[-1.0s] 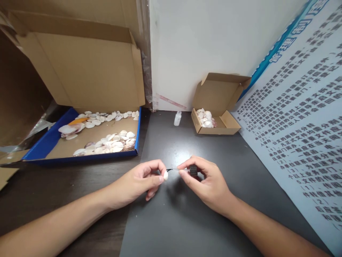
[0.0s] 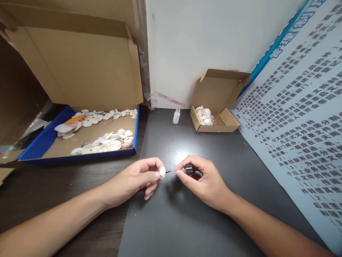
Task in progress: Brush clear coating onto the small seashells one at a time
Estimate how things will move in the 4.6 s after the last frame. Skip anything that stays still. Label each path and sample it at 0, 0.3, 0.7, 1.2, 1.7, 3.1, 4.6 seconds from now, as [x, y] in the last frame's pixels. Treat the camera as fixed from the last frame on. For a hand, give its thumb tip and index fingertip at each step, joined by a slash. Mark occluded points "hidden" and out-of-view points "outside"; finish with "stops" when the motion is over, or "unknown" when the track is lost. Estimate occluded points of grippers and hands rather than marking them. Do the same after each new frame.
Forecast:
small brush with black cap handle: [185, 170] [186, 173] [187, 174] [184, 176] [184, 173] [185, 176] [187, 180]
right hand: [177, 173]/[177, 176] [178, 175]/[176, 178] [179, 175]/[177, 178] [177, 177]/[175, 178] [176, 176]/[176, 179] [177, 177]/[177, 181] [179, 180]/[178, 183]

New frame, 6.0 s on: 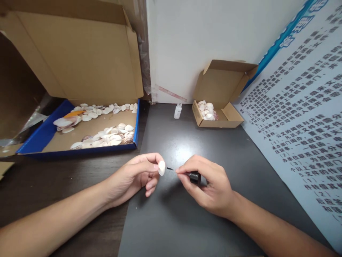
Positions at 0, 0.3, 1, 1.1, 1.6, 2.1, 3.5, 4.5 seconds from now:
small white seashell: [162, 168] [163, 170] [164, 172] [164, 173] [164, 174] [163, 173] [165, 177] [168, 178]
small brush with black cap handle: [188, 175] [188, 175] [187, 174] [189, 177] [185, 180] [186, 185] [184, 176] [187, 179]
left hand: [163, 167]/[162, 171] [164, 167]/[163, 173] [165, 173]/[162, 176] [165, 174]/[162, 176] [163, 175]/[161, 175] [162, 175]/[160, 174] [168, 177]/[162, 179] [172, 179]/[164, 182]
right hand: [182, 177]/[177, 179] [181, 177]/[176, 179] [182, 176]/[177, 179] [182, 178]/[177, 180] [180, 183]/[174, 184] [180, 184]/[174, 188] [179, 178]/[173, 179] [178, 182]/[174, 183]

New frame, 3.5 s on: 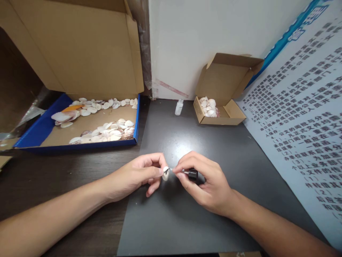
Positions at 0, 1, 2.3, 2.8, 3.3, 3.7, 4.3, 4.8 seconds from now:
small white seashell: [166, 173] [168, 175] [164, 166] stops
small brush with black cap handle: [185, 172] [188, 176] [189, 170] [188, 174] [189, 177] [189, 175] [189, 176] [189, 180]
left hand: [169, 173]/[163, 175] [173, 175]/[165, 178] [165, 166]/[163, 168] [166, 166]/[161, 168] [166, 165]/[161, 169] [167, 166]/[162, 169] stops
right hand: [180, 175]/[174, 175] [180, 178]/[175, 180] [182, 171]/[178, 174] [182, 176]/[177, 180] [184, 175]/[177, 182] [185, 174]/[178, 181] [185, 177]/[180, 185] [184, 179]/[178, 187]

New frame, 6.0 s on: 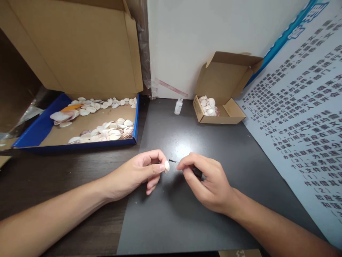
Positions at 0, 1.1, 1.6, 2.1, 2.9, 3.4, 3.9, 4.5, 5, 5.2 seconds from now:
small brush with black cap handle: [191, 168] [191, 171] [189, 175] [190, 175] [189, 177] [189, 181] [186, 181] [187, 180] [188, 179] [188, 184]
left hand: [169, 166]/[165, 170] [166, 169]/[163, 170] [164, 169]/[161, 169] [163, 169]/[161, 169] [165, 168]/[162, 170] [165, 168]/[159, 170] [164, 168]/[160, 169] [162, 169]/[160, 170] [163, 170]/[160, 170] [164, 171]/[161, 172]
right hand: [185, 169]/[178, 175] [185, 171]/[177, 178] [183, 176]/[176, 184] [186, 176]/[179, 185] [185, 177]/[179, 186] [184, 179]/[178, 189] [182, 182]/[175, 190] [184, 182]/[177, 191] [184, 181]/[177, 190] [185, 184]/[177, 194]

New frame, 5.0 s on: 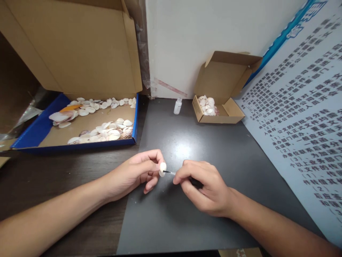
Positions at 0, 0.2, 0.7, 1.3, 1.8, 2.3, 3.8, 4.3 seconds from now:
small brush with black cap handle: [188, 179] [188, 184] [189, 178] [189, 179] [190, 174] [190, 173] [192, 168] [191, 172]
right hand: [184, 181]/[177, 190] [184, 184]/[177, 194] [185, 177]/[179, 188] [185, 176]/[178, 186] [185, 174]/[178, 184] [185, 175]/[178, 185] [185, 172]/[179, 180] [185, 175]/[179, 183]

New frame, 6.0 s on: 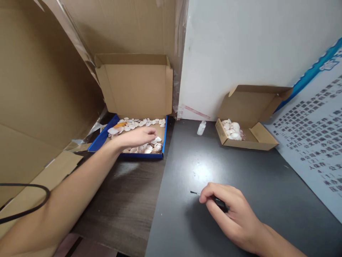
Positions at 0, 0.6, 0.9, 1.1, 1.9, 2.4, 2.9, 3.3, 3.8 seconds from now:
small white seashell: [161, 142] [149, 123] [148, 124] [149, 124] [140, 119] [132, 116] [127, 121] [135, 123] [131, 127]
left hand: [155, 138]/[153, 141] [148, 124]/[152, 123] [145, 127]/[150, 124] [146, 127]/[150, 124] [140, 123]/[141, 119] [136, 124]/[137, 121] [132, 127]/[131, 126] [139, 128]/[137, 126] [132, 132]/[133, 130]

